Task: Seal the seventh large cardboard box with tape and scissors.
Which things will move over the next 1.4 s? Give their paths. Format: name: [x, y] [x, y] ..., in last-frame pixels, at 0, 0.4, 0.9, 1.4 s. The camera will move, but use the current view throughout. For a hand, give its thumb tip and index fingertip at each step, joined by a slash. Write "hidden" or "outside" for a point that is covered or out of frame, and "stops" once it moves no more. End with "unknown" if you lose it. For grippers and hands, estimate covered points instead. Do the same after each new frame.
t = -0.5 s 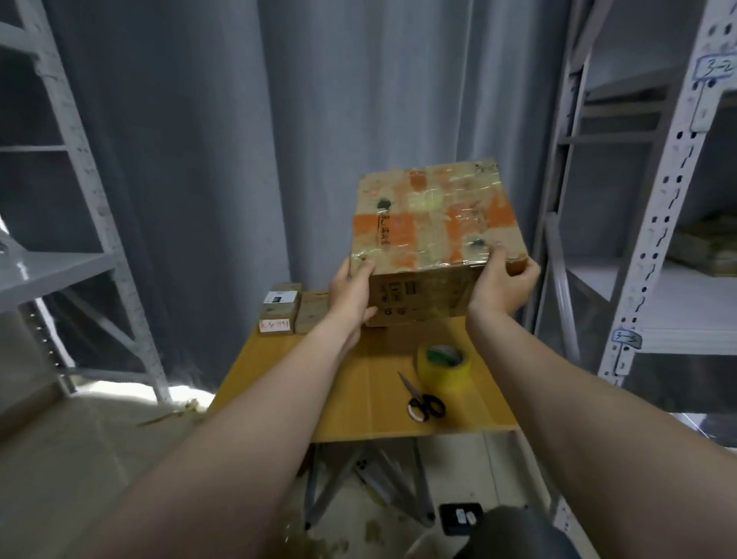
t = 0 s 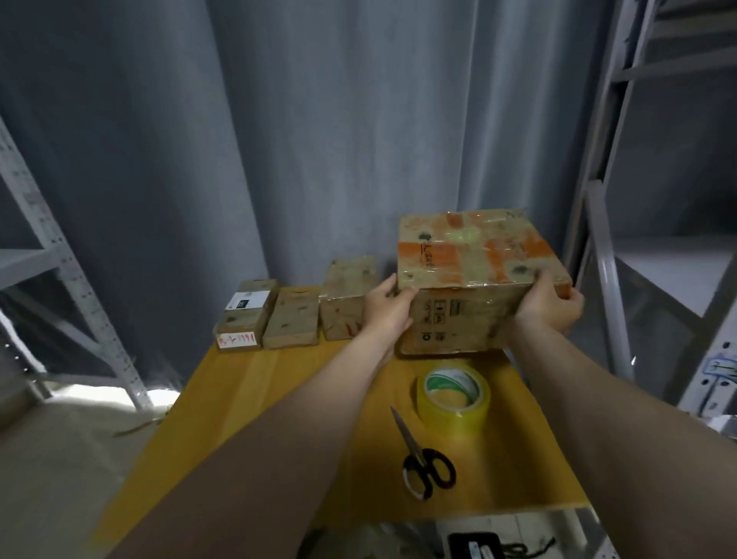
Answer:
large cardboard box with orange tape: [474, 280] [450, 289] stops
yellowish packing tape roll: [453, 395] [453, 395] [450, 398] [438, 404]
black-handled scissors: [421, 458] [421, 458] [421, 461] [352, 429]
left hand: [412, 286]/[398, 274] [397, 289]/[387, 286] [434, 440]/[419, 428] [350, 428]/[348, 408]
right hand: [544, 268]/[558, 277] [500, 277]/[521, 281] [454, 375]/[456, 369] [434, 386]/[465, 359]

